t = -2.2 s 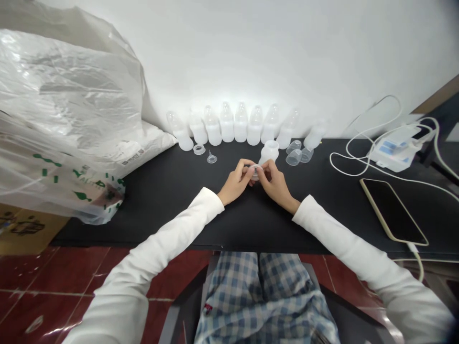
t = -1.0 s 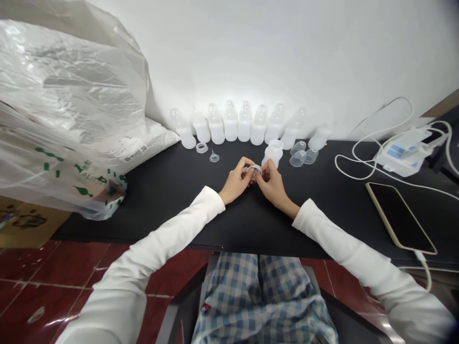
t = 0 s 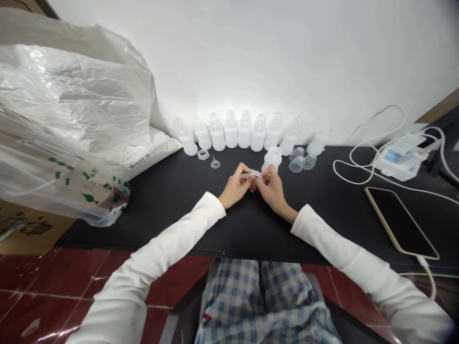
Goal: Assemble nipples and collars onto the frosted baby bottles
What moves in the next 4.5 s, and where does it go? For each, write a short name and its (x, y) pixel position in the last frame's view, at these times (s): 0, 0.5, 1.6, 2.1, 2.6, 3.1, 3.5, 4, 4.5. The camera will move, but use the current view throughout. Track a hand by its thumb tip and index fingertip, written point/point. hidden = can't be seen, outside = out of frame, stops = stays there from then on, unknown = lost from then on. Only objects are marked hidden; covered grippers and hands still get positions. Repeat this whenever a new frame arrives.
left hand: (258, 176)/(250, 174) (255, 172)/(251, 173) (258, 177)/(252, 173) (257, 175)/(251, 173) (257, 173)/(249, 174) (257, 174)/(249, 176) (251, 171)/(247, 167) stops
right hand: (252, 176)/(264, 177) (253, 174)/(262, 177) (252, 176)/(262, 175) (250, 176)/(260, 174) (250, 175)/(260, 174) (252, 174)/(260, 175) (258, 171)/(258, 172) (254, 175)/(258, 175) (255, 173)/(257, 170)

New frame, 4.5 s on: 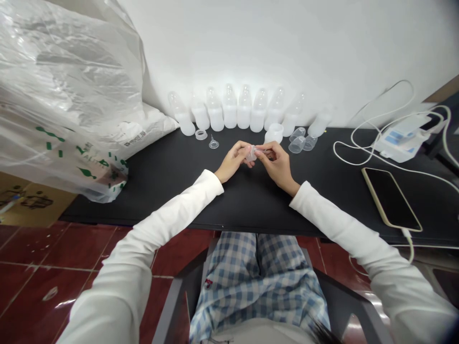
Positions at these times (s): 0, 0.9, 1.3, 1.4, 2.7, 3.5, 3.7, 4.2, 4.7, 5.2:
frosted baby bottle: (273, 136) (273, 136) (273, 136) (273, 141) (259, 148) (256, 145) (256, 148) (259, 149) (259, 147) (256, 142)
translucent collar ring: (251, 153) (257, 151) (287, 134) (294, 129) (272, 145) (269, 142) (270, 145) (273, 146) (274, 146) (269, 135)
clear silicone nipple: (254, 153) (258, 148) (290, 132) (297, 127) (279, 144) (276, 141) (276, 144) (276, 140) (276, 136) (275, 132)
left hand: (252, 147)/(251, 150) (255, 140)/(253, 148) (265, 152)/(254, 138) (272, 155)/(260, 134) (255, 153)/(261, 135) (256, 151)/(259, 132) (257, 154)/(260, 135) (258, 153)/(264, 136) (258, 153)/(260, 134) (257, 149)/(253, 132)
right hand: (255, 151)/(257, 150) (257, 152)/(258, 145) (278, 138)/(284, 124) (287, 131)/(292, 121) (277, 143)/(273, 135) (267, 154)/(269, 133) (268, 153)/(268, 139) (273, 148)/(270, 145) (272, 147)/(272, 145) (293, 131)/(295, 131)

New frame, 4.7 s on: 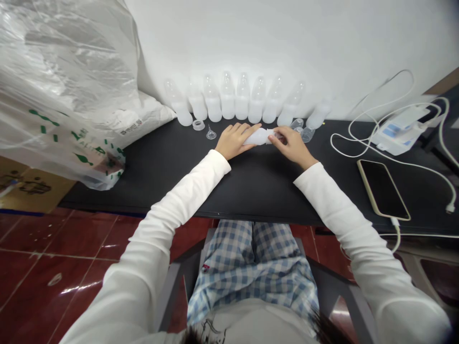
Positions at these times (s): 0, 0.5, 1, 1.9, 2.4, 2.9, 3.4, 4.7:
frosted baby bottle: (255, 137) (253, 132) (248, 129) (253, 138) (262, 144) (255, 136) (258, 136) (303, 108)
translucent collar ring: (270, 137) (266, 126) (261, 126) (268, 134) (277, 145) (270, 133) (274, 133) hidden
clear silicone nipple: (273, 127) (273, 123) (268, 125) (274, 133) (276, 132) (278, 132) (282, 131) hidden
clear bottle cap: hidden (293, 135) (297, 122) (276, 131) (282, 146) (279, 132) (284, 130) (318, 86)
left hand: (255, 144)/(258, 125) (254, 140)/(251, 122) (249, 136)/(249, 119) (254, 144)/(256, 125) (257, 148)/(268, 133) (259, 144)/(257, 127) (264, 144)/(261, 125) (200, 116)/(196, 104)
right hand: (268, 137)/(269, 136) (290, 122)/(293, 123) (291, 119)/(294, 113) (272, 135)/(269, 127) (276, 127)/(278, 148) (271, 136)/(273, 127) (275, 131)/(279, 127) (309, 86)/(324, 83)

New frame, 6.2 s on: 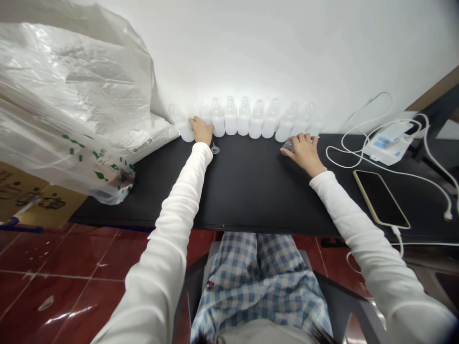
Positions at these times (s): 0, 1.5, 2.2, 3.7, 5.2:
clear bottle cap: (288, 146) (268, 146) (258, 159) (266, 161) (201, 108)
frosted baby bottle with nipple: (205, 118) (239, 140) (243, 160) (256, 164) (206, 123)
frosted baby bottle: (316, 125) (316, 125) (316, 125) (316, 125) (273, 145)
left hand: (210, 126)/(200, 118) (235, 145)/(244, 131) (240, 169)/(250, 153) (250, 169)/(254, 158) (211, 125)/(197, 117)
right hand: (281, 147)/(288, 141) (266, 152)/(276, 140) (257, 170)/(258, 156) (260, 156)/(265, 160) (266, 143)/(274, 125)

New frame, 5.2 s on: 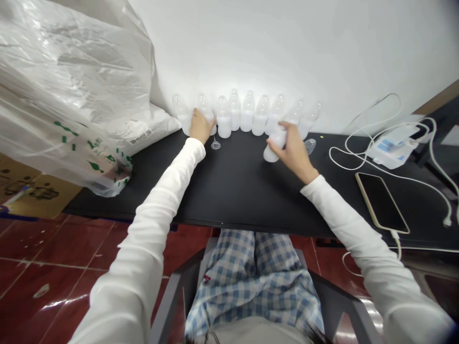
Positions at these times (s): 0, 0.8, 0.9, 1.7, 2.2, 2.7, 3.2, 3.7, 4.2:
clear silicone nipple: (216, 144) (256, 150) (258, 156) (257, 160) (258, 161) (258, 159) (259, 162) stops
translucent collar ring: (201, 136) (201, 136) (201, 136) (223, 142) (245, 148) (258, 154) stops
left hand: (213, 119)/(198, 109) (255, 144)/(251, 136) (259, 151)/(256, 144) (227, 140)/(224, 142) (239, 139)/(241, 149) (259, 154)/(254, 150) (261, 157)/(257, 153) stops
right hand: (269, 140)/(278, 122) (262, 156)/(260, 145) (260, 158)/(258, 151) (259, 160)/(256, 158) (261, 160)/(260, 160) (261, 155)/(266, 160) (260, 157)/(265, 154) (257, 157)/(262, 160) (258, 158)/(261, 158)

